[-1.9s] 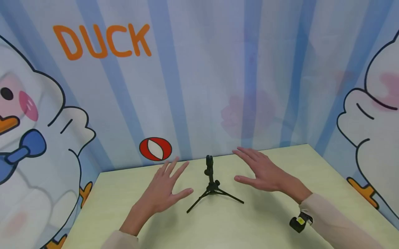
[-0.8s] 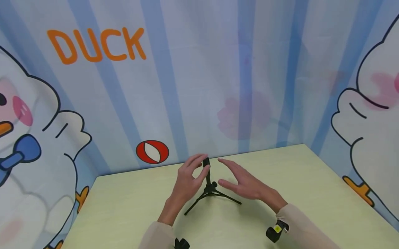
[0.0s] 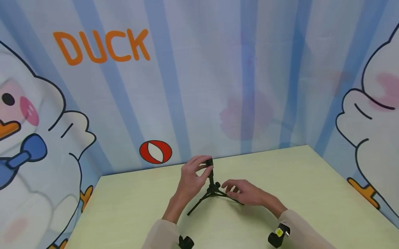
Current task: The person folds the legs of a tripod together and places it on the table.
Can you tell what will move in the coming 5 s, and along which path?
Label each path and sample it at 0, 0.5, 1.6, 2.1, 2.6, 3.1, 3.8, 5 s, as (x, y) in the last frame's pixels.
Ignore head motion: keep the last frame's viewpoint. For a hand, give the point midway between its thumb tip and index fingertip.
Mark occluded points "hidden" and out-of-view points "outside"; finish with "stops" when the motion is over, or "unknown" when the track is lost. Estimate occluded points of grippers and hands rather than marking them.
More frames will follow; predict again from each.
right hand: (222, 185) (223, 191) (223, 194) (224, 193) (225, 193) (223, 193) stops

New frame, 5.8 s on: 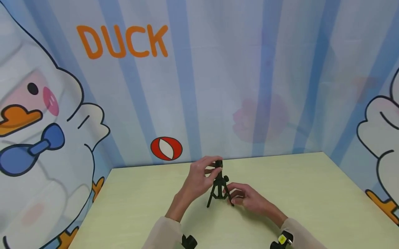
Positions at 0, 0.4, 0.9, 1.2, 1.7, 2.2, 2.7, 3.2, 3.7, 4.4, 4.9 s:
right hand: (225, 190) (222, 192) (222, 193) (222, 193) (221, 192) (222, 193) (222, 189) (222, 184) (220, 185) (217, 191) (216, 193)

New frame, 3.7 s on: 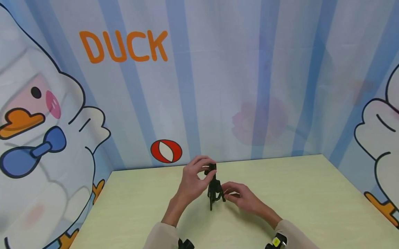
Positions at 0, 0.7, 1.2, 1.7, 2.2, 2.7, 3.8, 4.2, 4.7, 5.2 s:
right hand: (219, 187) (217, 193) (215, 195) (215, 196) (214, 196) (219, 190) (216, 197) (216, 197) (219, 192) (218, 192)

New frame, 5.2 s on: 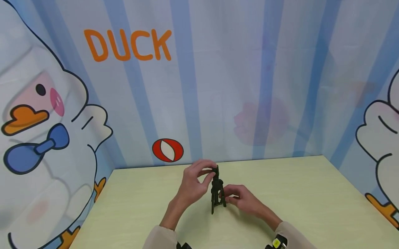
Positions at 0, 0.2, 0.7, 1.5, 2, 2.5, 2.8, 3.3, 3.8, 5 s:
left hand: (215, 168) (214, 168) (214, 168) (218, 170) (210, 171) (200, 178) (197, 184) (197, 190) (198, 190) (197, 184)
right hand: (220, 191) (219, 194) (219, 196) (213, 198) (216, 196) (229, 190) (232, 186) (233, 187) (232, 187) (229, 182)

